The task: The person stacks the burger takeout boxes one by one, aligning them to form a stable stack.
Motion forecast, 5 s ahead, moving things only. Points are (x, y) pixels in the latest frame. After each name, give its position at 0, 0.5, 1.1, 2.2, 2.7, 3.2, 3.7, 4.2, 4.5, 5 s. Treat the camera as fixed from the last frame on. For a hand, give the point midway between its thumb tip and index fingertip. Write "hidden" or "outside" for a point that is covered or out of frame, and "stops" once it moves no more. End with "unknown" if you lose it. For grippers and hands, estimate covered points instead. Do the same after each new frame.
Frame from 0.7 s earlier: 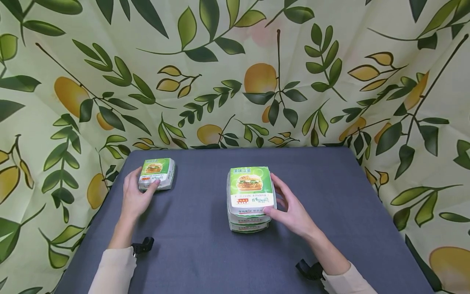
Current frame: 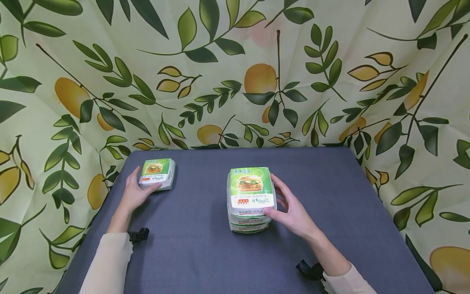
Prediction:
green and white burger box: (157, 174) (157, 174) (158, 174) (167, 167) (169, 166) (175, 163) (180, 160) (184, 160) (188, 160) (199, 163)
left hand: (148, 175) (149, 176) (150, 177) (158, 171) (161, 170) (166, 168) (171, 165) (176, 165) (180, 165) (190, 168)

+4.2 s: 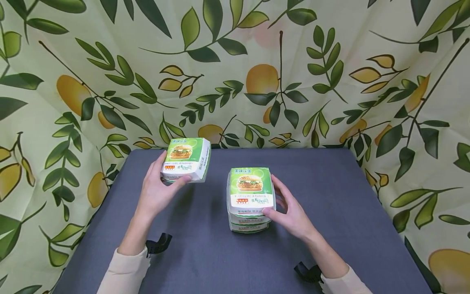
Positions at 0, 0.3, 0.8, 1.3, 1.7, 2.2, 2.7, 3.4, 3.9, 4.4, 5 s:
green and white burger box: (186, 159) (191, 159) (202, 162) (210, 166) (217, 169) (224, 170) (226, 170) (230, 170) (237, 171) (245, 170) (249, 169)
left hand: (177, 164) (181, 165) (191, 167) (200, 171) (208, 174) (214, 175) (218, 174) (223, 174) (230, 175) (232, 176) (233, 178)
right hand: (270, 193) (270, 192) (270, 192) (270, 192) (270, 192) (270, 192) (273, 188) (272, 184) (267, 184) (269, 181) (273, 178)

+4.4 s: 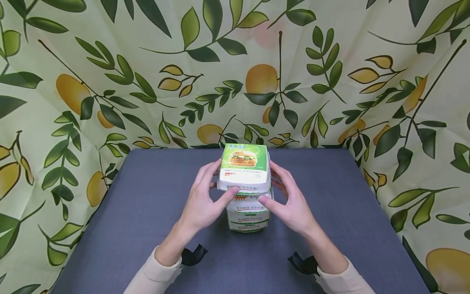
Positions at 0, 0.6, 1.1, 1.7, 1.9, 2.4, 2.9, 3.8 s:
green and white burger box: (244, 169) (248, 168) (248, 169) (249, 172) (249, 172) (249, 173) stops
left hand: (231, 175) (232, 177) (232, 177) (230, 175) (231, 175) (230, 176) (231, 179) (220, 179)
right hand: (268, 180) (271, 178) (273, 178) (275, 179) (276, 179) (276, 179) (279, 182) (288, 181)

